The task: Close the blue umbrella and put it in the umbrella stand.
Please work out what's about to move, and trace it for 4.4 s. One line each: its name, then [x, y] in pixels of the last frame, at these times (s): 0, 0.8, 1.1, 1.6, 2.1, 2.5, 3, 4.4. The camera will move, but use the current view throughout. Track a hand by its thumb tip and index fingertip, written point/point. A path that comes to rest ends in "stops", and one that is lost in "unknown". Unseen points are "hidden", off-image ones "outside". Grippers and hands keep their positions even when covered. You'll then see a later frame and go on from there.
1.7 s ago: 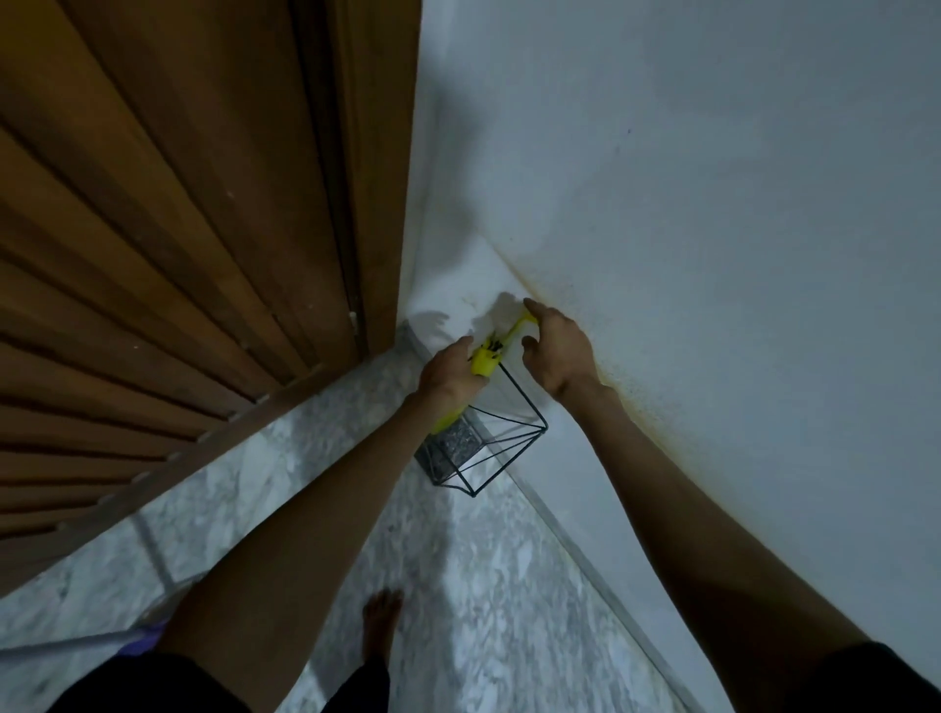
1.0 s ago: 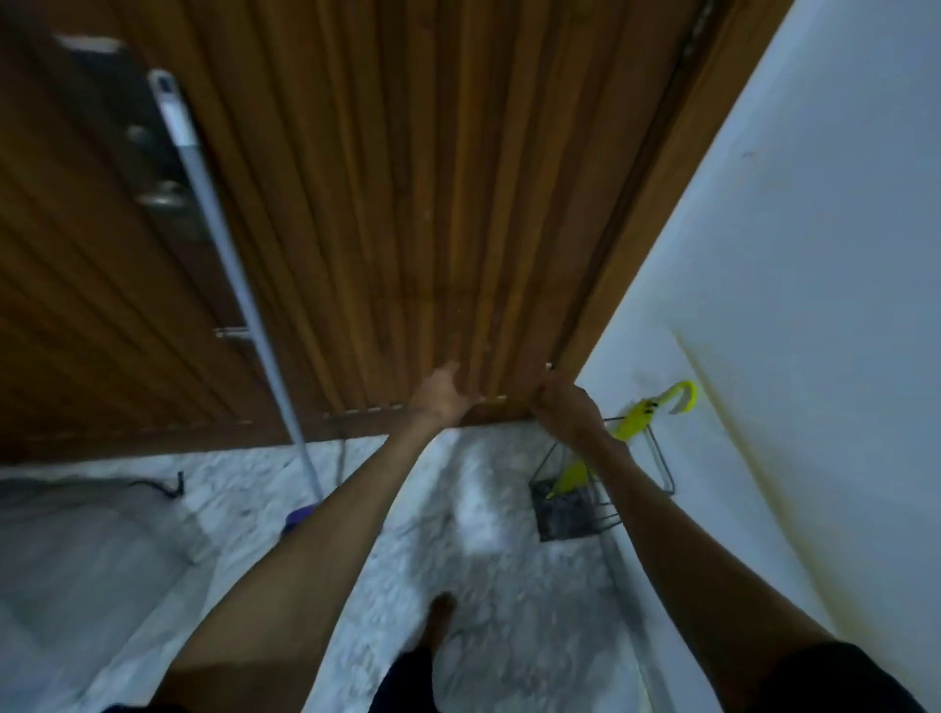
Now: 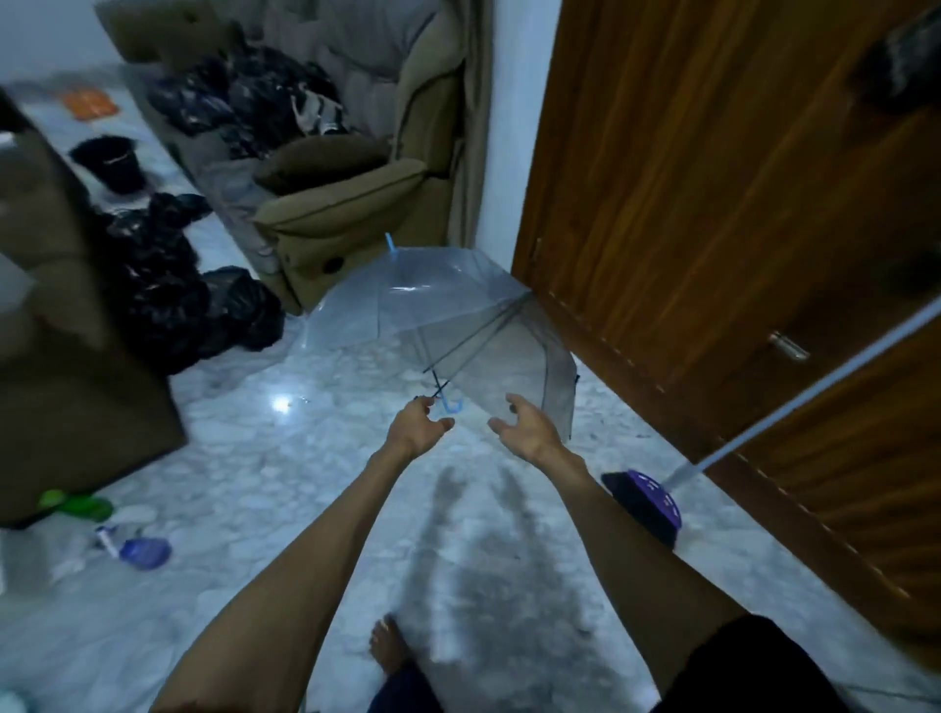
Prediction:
clear umbrella with blue handle: [409, 306] [409, 306] [409, 306] [409, 306] [407, 299] [392, 293] [355, 291] [301, 300]
left hand: [454, 421]/[430, 404] [358, 371]/[348, 371] [368, 370]/[360, 371] [407, 367]/[402, 367] [424, 351]/[425, 346] [414, 344]/[414, 344] [385, 339]/[386, 340] [332, 348]/[338, 352]
right hand: [488, 418]/[510, 395] [383, 380]/[400, 369] [388, 384]/[404, 373] [416, 380]/[431, 371] [426, 374]/[433, 366] [428, 368]/[421, 363] [400, 363]/[396, 358] [353, 377]/[348, 373]

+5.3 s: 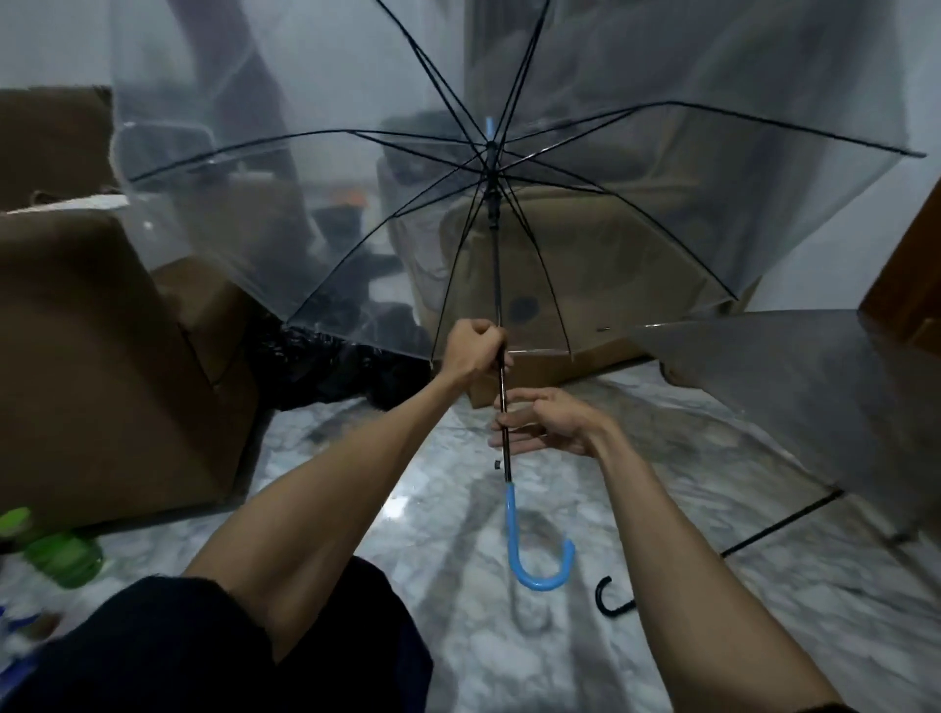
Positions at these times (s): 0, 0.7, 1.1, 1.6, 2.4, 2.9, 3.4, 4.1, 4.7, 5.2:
clear umbrella with blue handle: [496, 250] outside outside outside hidden hidden hidden hidden hidden hidden
left hand: [497, 337]/[507, 350] outside outside outside unknown
right hand: [501, 423]/[493, 407] outside outside outside unknown

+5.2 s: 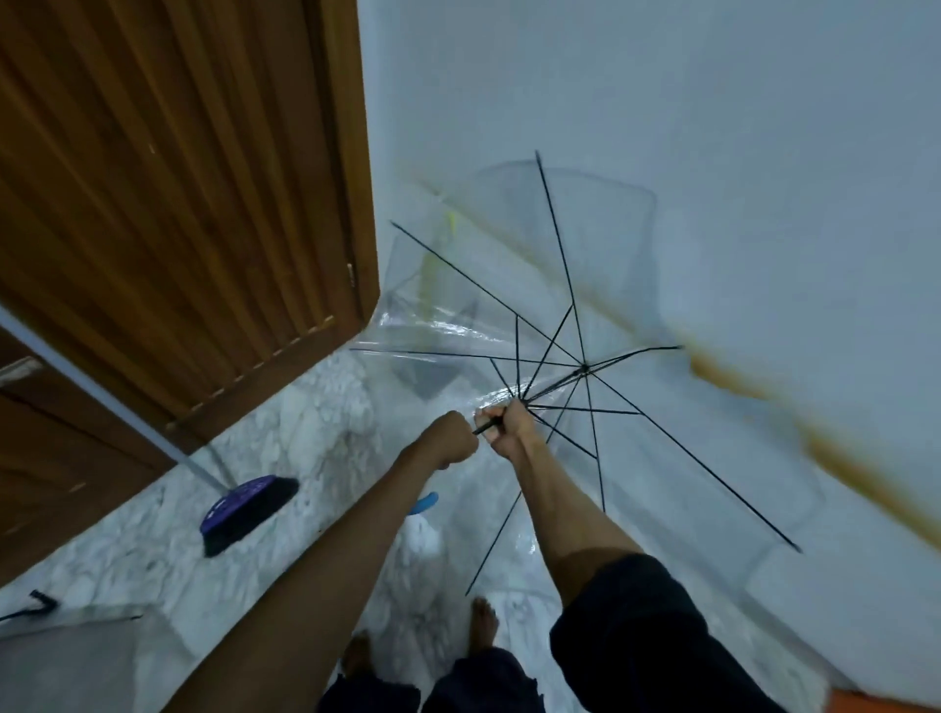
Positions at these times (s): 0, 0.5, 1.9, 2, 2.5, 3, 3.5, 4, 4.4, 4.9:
clear umbrella with blue handle: [537, 394] [556, 394] [511, 430] [513, 428] [523, 419] [530, 418] [522, 422] [506, 419] [515, 409] [531, 410]
left hand: [465, 447]/[471, 454] [487, 446]/[483, 437] [478, 482]/[467, 481] [485, 479]/[473, 476] [499, 467]/[489, 466] [505, 460]/[495, 458] [499, 455]/[492, 460] [518, 506]/[509, 487] [490, 434]/[490, 443] [502, 463]/[492, 468]
right hand: [508, 407]/[499, 409] [524, 410]/[521, 410] [493, 445]/[490, 444] [499, 443]/[497, 441] [509, 436]/[512, 433] [521, 433]/[517, 430] [509, 437]/[506, 436] [501, 438]/[504, 436] [501, 422]/[495, 426] [504, 431]/[505, 429]

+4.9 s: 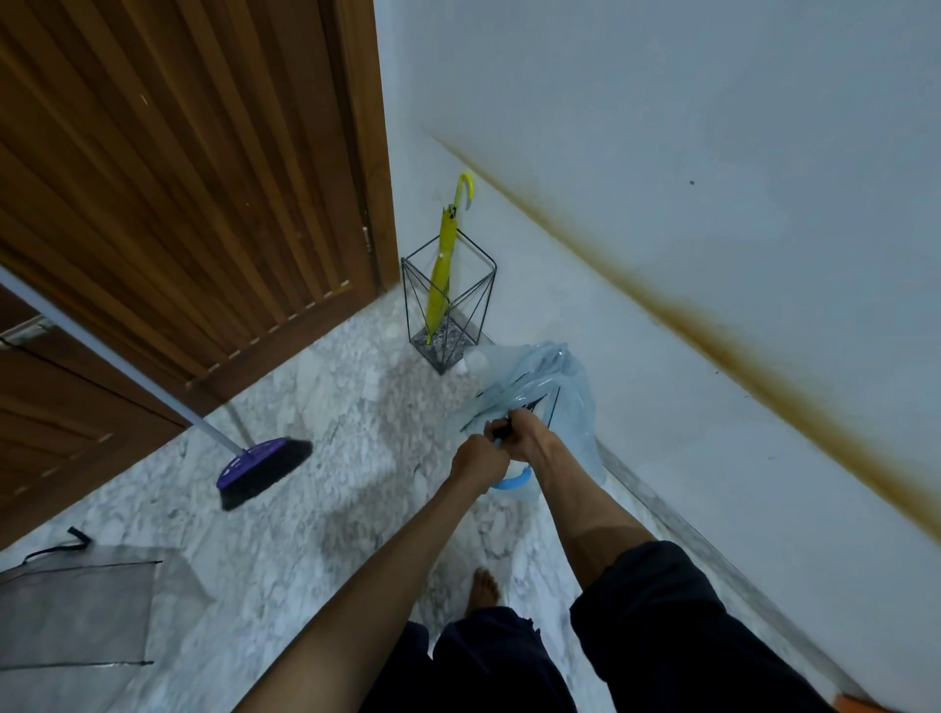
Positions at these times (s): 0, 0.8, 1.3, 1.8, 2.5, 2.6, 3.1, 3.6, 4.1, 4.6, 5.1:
clear umbrella with blue handle: [532, 400] [533, 380] [555, 331] [503, 307] [497, 307] [495, 310] [528, 323] [504, 324] [567, 292] [533, 300] [589, 253]
left hand: [496, 455]/[486, 459] [462, 358]/[499, 276] [555, 383]/[638, 314] [570, 344]/[600, 324] [573, 341]/[576, 326] [572, 353]/[570, 339] [603, 358]/[612, 317] [619, 383]/[616, 345] [600, 332]/[611, 292] [650, 384]/[616, 343] [620, 307]/[648, 262]
right hand: [503, 420]/[504, 419] [586, 463]/[596, 436] [647, 440]/[637, 415] [716, 435]/[758, 405] [594, 421]/[620, 329] [602, 412]/[632, 351] [663, 376]/[684, 328] [638, 391]/[671, 354] [673, 365]/[692, 339] [702, 346]/[717, 302] [708, 367]/[716, 353]

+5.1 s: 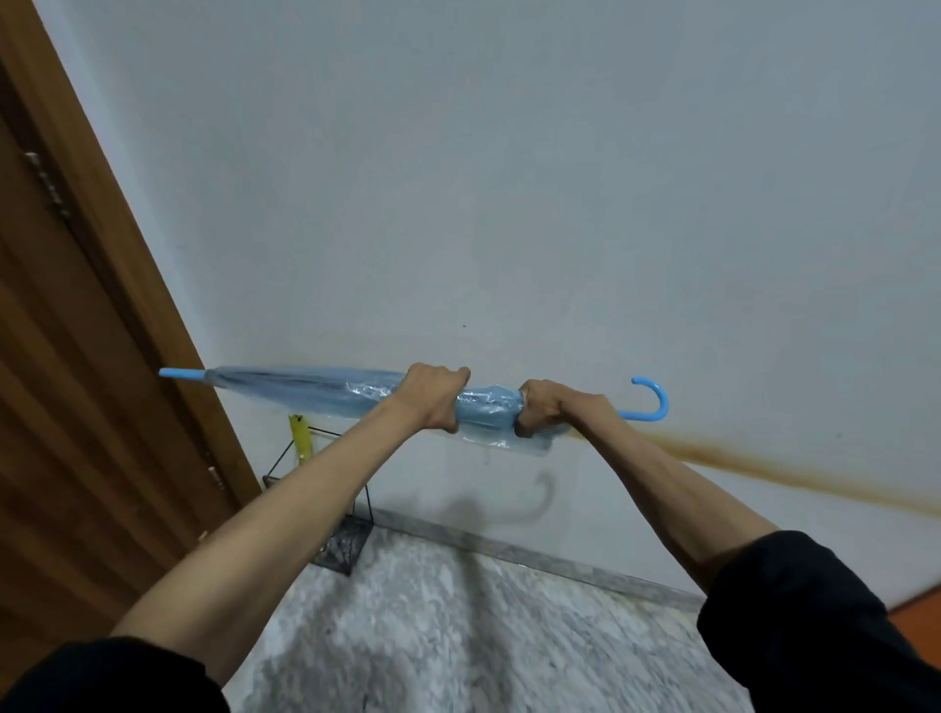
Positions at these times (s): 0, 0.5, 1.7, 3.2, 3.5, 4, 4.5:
clear umbrella with blue handle: [415, 398] [376, 410] [391, 407] [458, 299] [441, 303] [427, 290] [433, 277]
left hand: [453, 424]/[455, 387] [446, 432]/[440, 416] [469, 424]/[459, 403] [473, 346]/[463, 365] [470, 328]/[451, 355] [474, 320]/[461, 340] [464, 320]/[446, 339]
right hand: [526, 434]/[526, 423] [489, 444]/[484, 368] [510, 407]/[496, 376] [506, 380]/[509, 378] [488, 378]/[499, 373] [447, 388]/[483, 301] [480, 352]/[486, 348]

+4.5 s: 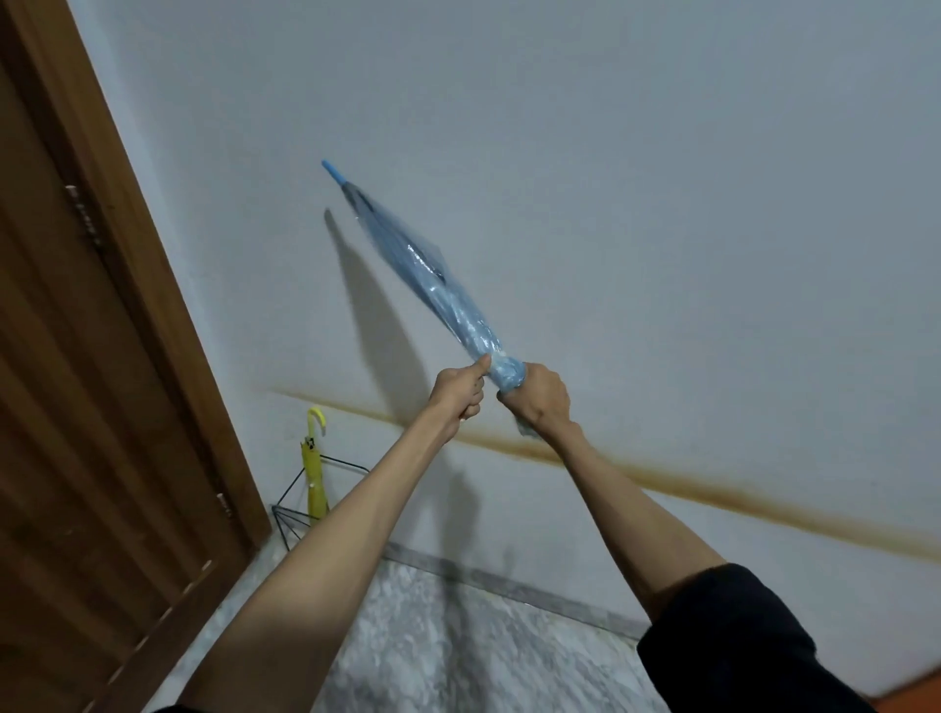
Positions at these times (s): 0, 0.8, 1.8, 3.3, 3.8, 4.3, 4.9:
clear umbrella with blue handle: [460, 316] [444, 346] [460, 301] [444, 272] [451, 267] [442, 269] [463, 256]
left hand: [491, 360]/[473, 381] [492, 361]/[479, 380] [502, 343]/[496, 345] [461, 317]/[463, 313] [483, 314]/[481, 312] [488, 314]/[482, 320] [489, 287]/[492, 292]
right hand: [506, 392]/[512, 388] [487, 414]/[514, 319] [522, 366]/[535, 377] [492, 335]/[515, 332] [498, 334]/[515, 333] [496, 338]/[518, 335] [500, 330]/[523, 322]

